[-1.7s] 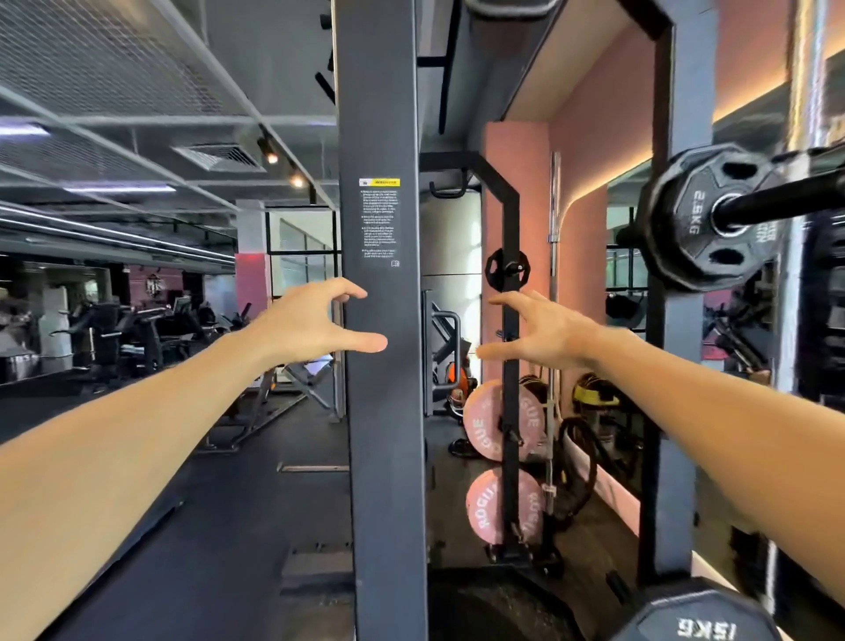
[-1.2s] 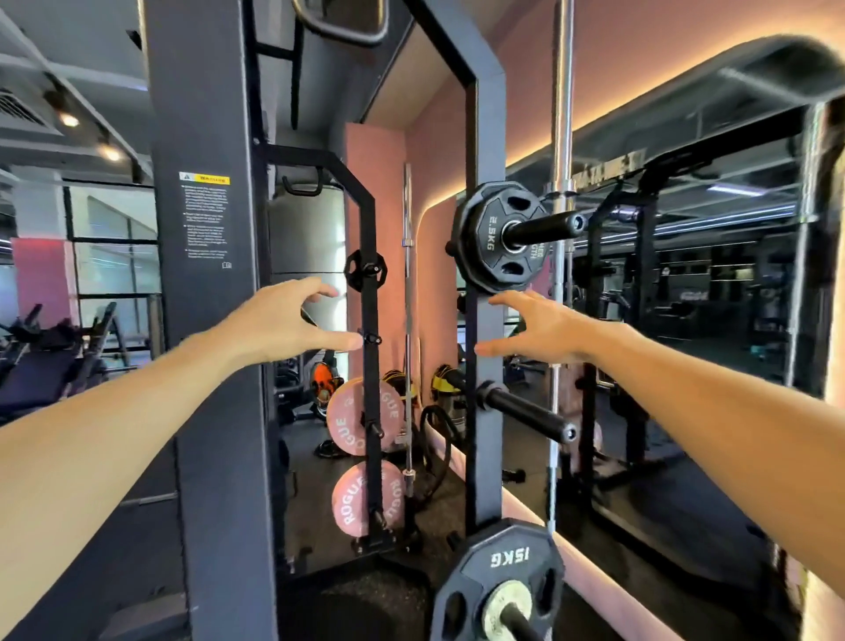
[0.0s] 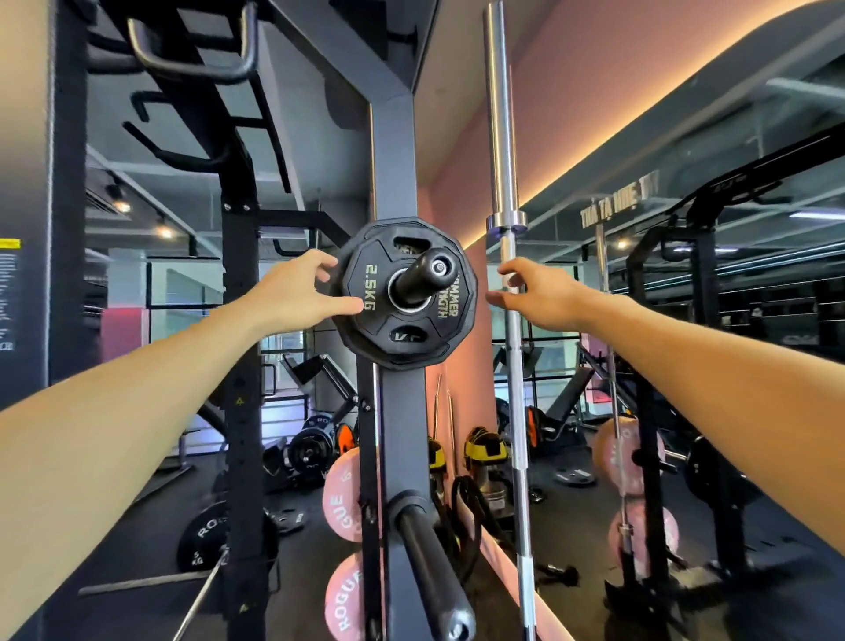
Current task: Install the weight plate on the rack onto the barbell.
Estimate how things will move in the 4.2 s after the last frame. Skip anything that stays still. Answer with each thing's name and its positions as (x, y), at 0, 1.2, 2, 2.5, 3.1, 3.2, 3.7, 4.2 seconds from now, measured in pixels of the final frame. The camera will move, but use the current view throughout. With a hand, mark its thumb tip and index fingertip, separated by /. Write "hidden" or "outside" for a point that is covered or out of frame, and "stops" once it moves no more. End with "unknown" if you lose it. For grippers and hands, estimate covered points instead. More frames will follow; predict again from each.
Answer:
small black 2.5 kg weight plate: (408, 291) (410, 288) (426, 278) (425, 252) outside outside outside outside
left hand: (364, 300)/(338, 262) (377, 276)/(368, 266) (384, 258)/(380, 253) (356, 222)/(341, 213) outside outside outside outside
right hand: (484, 294)/(499, 270) (438, 301)/(441, 291) (463, 284)/(458, 282) (472, 254)/(469, 251) outside outside outside outside

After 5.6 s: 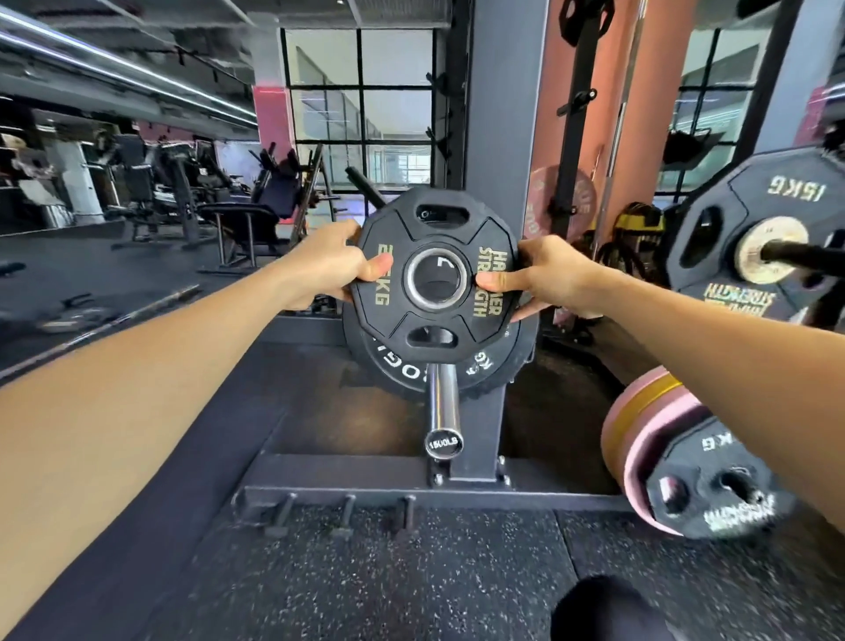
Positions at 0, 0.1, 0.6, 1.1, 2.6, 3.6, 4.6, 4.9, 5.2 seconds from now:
small black 2.5 kg weight plate: (436, 278) (438, 291) (442, 394) (446, 436) (443, 403) (441, 342) (440, 323) stops
left hand: (390, 262)/(381, 245) (392, 280)/(383, 262) (394, 390)/(386, 367) (400, 438)/(394, 412) (401, 416)/(382, 384) (412, 344)/(400, 321) (414, 324)/(401, 299) (396, 318)/(376, 304) (331, 304)/(310, 284)
right hand: (477, 280)/(480, 270) (481, 299)/(483, 286) (484, 417)/(488, 398) (483, 459)/(488, 438) (474, 423)/(495, 394) (462, 351)/(482, 330) (460, 324)/(483, 313) (445, 315)/(459, 318) (357, 283)/(368, 280)

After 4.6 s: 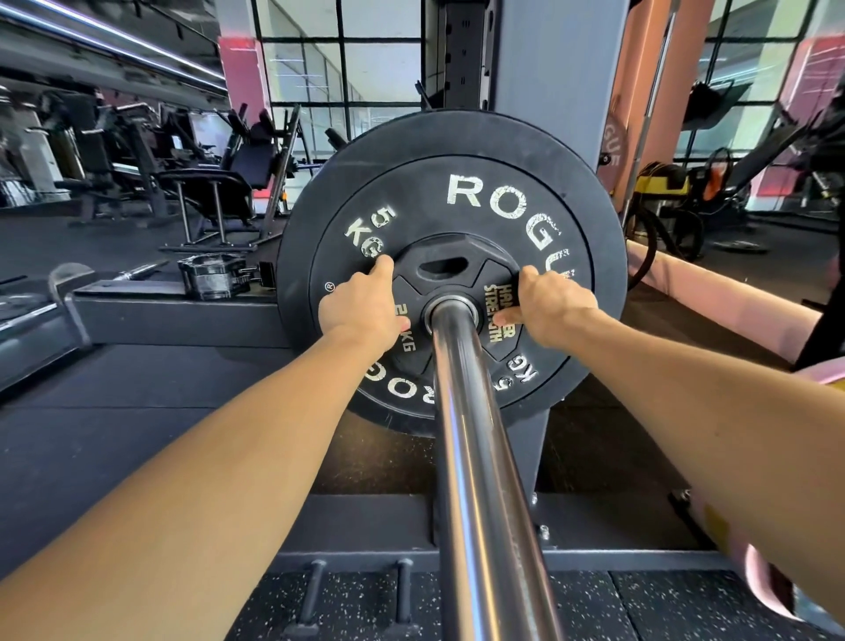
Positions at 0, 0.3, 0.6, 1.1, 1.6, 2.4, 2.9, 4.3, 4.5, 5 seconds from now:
black barbell collar clamp: (214, 275) (214, 275) (214, 275) (214, 275) (213, 270) (144, 264) (160, 276) hidden hidden outside
left hand: (405, 312)/(381, 268) (371, 303)/(335, 277) (243, 278)/(204, 241) (180, 284)/(156, 235) (214, 287)/(208, 274) (114, 273)/(117, 260) (127, 303)/(139, 279) unknown
right hand: (491, 312)/(530, 292) (465, 296)/(493, 302) (283, 231)/(310, 225) (195, 268)/(222, 217) (224, 286)/(227, 264) (224, 268)/(207, 241) (289, 289)/(274, 254) unknown

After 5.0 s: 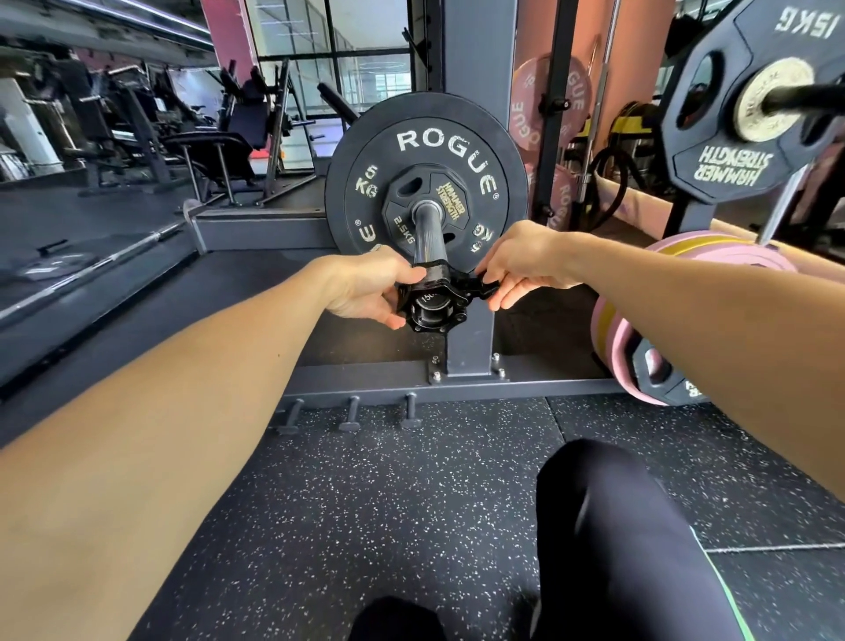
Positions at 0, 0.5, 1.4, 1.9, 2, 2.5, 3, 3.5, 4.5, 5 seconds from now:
black barbell collar clamp: (433, 299) (432, 286) (431, 230) (429, 219) (429, 216) stops
left hand: (422, 279)/(422, 286) (419, 258)/(414, 273) (414, 213)/(404, 225) (412, 204)/(404, 215) (412, 203)/(405, 213) (416, 200)/(405, 209) (414, 200)/(396, 208) (416, 202)/(417, 215) (416, 166)/(427, 220) (415, 187)/(426, 225)
right hand: (495, 278)/(483, 278) (486, 258)/(481, 261) (471, 226)/(467, 219) (460, 221)/(462, 215) (458, 219)/(462, 214) (457, 220)/(458, 216) (457, 185)/(457, 193) (446, 182)/(443, 185) (434, 188)/(432, 189) (443, 206)/(440, 218)

